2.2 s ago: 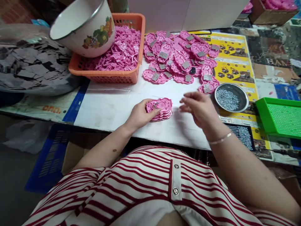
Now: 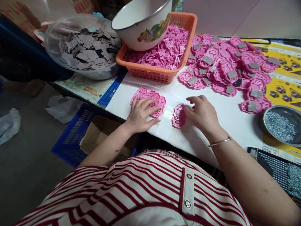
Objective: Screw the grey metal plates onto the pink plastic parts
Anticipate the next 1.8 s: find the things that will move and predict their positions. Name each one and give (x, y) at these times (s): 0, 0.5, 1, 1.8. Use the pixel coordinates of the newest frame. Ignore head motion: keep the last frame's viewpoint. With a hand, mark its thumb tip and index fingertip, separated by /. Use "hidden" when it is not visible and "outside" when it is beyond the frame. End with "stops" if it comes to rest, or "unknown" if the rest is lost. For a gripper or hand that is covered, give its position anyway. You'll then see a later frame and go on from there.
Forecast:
pink plastic part: hidden hidden (147, 99) (153, 105)
pink plastic part: hidden (159, 106) (164, 110) (174, 116)
pink plastic part: (179, 116) (181, 113) (182, 109) hidden
left hand: (159, 119)/(160, 108) (149, 110)/(145, 98) (140, 100)/(140, 96) (169, 131)/(171, 115)
right hand: (184, 105)/(183, 100) (158, 110)/(161, 105) (148, 110)/(149, 107) (169, 122)/(175, 111)

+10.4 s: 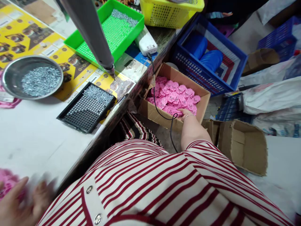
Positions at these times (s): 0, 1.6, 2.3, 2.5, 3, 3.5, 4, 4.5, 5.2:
pink plastic part: hidden hidden hidden hidden hidden (6, 149) (11, 135) (16, 139) outside
pink plastic part: hidden (7, 141) outside outside (1, 148) (19, 134) (12, 126) (23, 132) (15, 127)

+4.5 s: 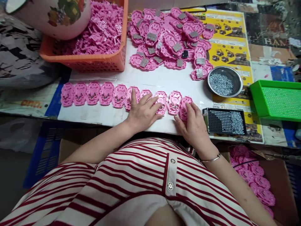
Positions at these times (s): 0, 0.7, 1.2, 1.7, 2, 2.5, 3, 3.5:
pink plastic part: (132, 98) (132, 98) (132, 98) (132, 98) (131, 97) (137, 96) (135, 95) (126, 99)
pink plastic part: (160, 103) (160, 103) (160, 103) (160, 103) (160, 103) (160, 103) (160, 103) (159, 96)
pink plastic part: (186, 108) (188, 104) (188, 105) (186, 103) (186, 103) (187, 106) (187, 108) (178, 109)
left hand: (162, 114)/(163, 105) (178, 114)/(176, 100) (171, 111)/(170, 94) (136, 107)/(125, 88) (134, 106)/(126, 85) (140, 107)/(130, 85) (140, 106)/(135, 97) (163, 110)/(157, 98)
right hand: (176, 118)/(185, 101) (181, 114)/(186, 104) (179, 116)/(184, 103) (139, 107)/(137, 92) (138, 105)/(125, 82) (153, 99)/(149, 76) (185, 118)/(193, 106) (176, 119)/(183, 104)

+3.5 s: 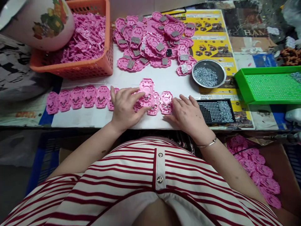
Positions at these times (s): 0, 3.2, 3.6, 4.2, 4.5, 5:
pink plastic part: (114, 99) (123, 93) (123, 93) (123, 93) hidden hidden
pink plastic part: (166, 103) (148, 89) stops
handful of grey metal plates: hidden outside outside (62, 99) (60, 102) (57, 104)
grey metal plate: hidden hidden hidden hidden (52, 88) (46, 93)
left hand: (151, 105)/(144, 94) (3, 49)/outside outside (57, 87)/(70, 93) (51, 89)/(66, 93) (52, 91)/(61, 94)

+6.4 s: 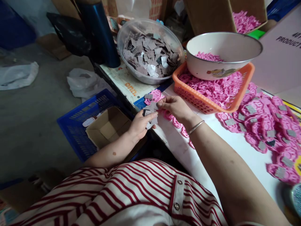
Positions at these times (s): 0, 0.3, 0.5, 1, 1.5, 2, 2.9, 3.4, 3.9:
handful of grey metal plates: (150, 116) (148, 116) (147, 116) (155, 125) (155, 123) (156, 123) (168, 132) (164, 130) (162, 128)
left hand: (160, 113)/(155, 109) (156, 110)/(153, 106) (155, 110)/(151, 106) (165, 123)/(162, 118) (163, 117)/(161, 112) (166, 119)/(164, 113) (179, 131)/(174, 125) (174, 125)/(171, 121) (172, 123)/(170, 119)
right hand: (154, 100)/(158, 106) (162, 101)/(162, 104) (161, 106)/(159, 108) (157, 108)/(160, 116) (170, 116)/(168, 116) (173, 117)/(169, 118) (193, 122)/(189, 126) (190, 132)/(186, 128) (186, 118)/(184, 116)

